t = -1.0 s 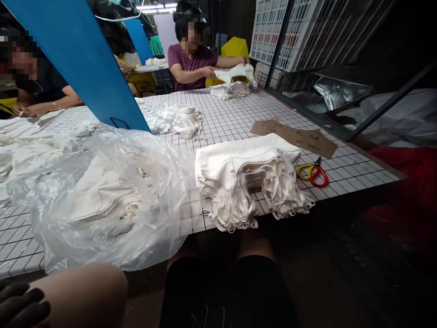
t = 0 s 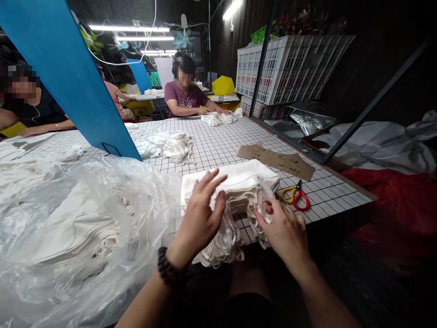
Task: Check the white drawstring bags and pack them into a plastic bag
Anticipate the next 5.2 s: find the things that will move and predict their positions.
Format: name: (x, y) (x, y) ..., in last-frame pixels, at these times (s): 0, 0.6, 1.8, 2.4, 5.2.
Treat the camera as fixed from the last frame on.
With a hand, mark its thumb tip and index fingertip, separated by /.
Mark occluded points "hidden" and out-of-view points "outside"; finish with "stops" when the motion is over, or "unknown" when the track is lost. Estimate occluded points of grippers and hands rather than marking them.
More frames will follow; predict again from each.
stack of white drawstring bags: (229, 200) (231, 198) (231, 198) (238, 199) (211, 194)
smaller stack of white drawstring bags: (76, 232) (76, 232) (76, 232) (76, 232) (97, 220)
left hand: (227, 196)/(228, 179) (230, 206)/(230, 184) (236, 220)/(228, 192) (222, 227)/(227, 195) (111, 254)/(118, 226)
right hand: (262, 211)/(266, 202) (265, 207)/(276, 190) (259, 214)/(276, 181) (284, 197)/(277, 189) (131, 219)/(131, 209)

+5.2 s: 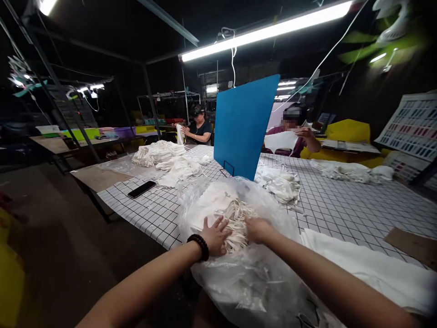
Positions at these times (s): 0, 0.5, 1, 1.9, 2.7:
large clear plastic bag: (242, 251) (237, 235) (231, 221) (230, 190) (217, 169)
smaller stack of white drawstring bags: (222, 217) (217, 213) (223, 212) (212, 211) (219, 204)
left hand: (229, 253)/(235, 232) (217, 226)/(213, 213) (191, 198)/(189, 190) (194, 169)/(192, 172) (186, 173)/(182, 176)

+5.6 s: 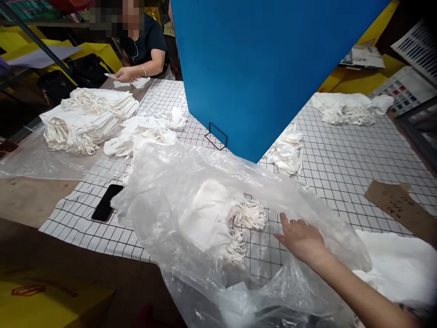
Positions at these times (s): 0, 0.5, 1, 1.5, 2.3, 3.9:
stack of white drawstring bags: (396, 272) (396, 272) (396, 272) (396, 272) (396, 272) (380, 273)
large clear plastic bag: (236, 232) (242, 238) (241, 239) (233, 245) (238, 245) (237, 205)
right hand: (276, 233)/(278, 223) (371, 294)/(379, 288) (389, 255)/(364, 256) (308, 238)/(318, 211) (287, 252)/(273, 242) (427, 262)/(407, 261)

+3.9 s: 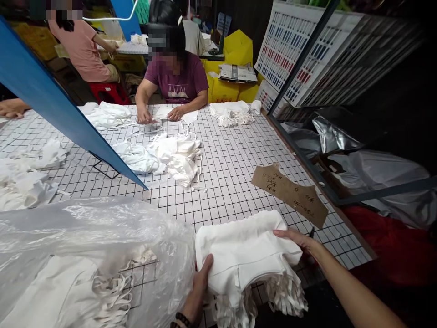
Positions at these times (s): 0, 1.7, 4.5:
stack of white drawstring bags: (249, 260) (248, 256) outside
left hand: (212, 253)/(206, 255) (221, 261)/(217, 249) (51, 282)/(85, 244)
right hand: (275, 232)/(271, 235) (278, 245)/(269, 230) outside

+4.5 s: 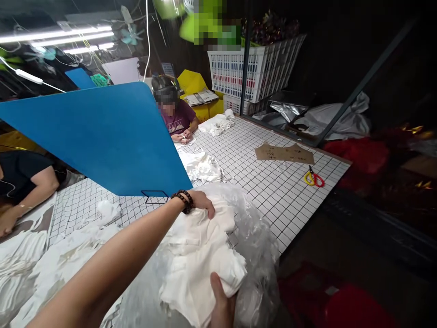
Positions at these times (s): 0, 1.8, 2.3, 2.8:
stack of white drawstring bags: (203, 258) hidden (248, 241) (246, 235)
large clear plastic bag: (215, 255) (215, 255) (215, 255) (227, 229)

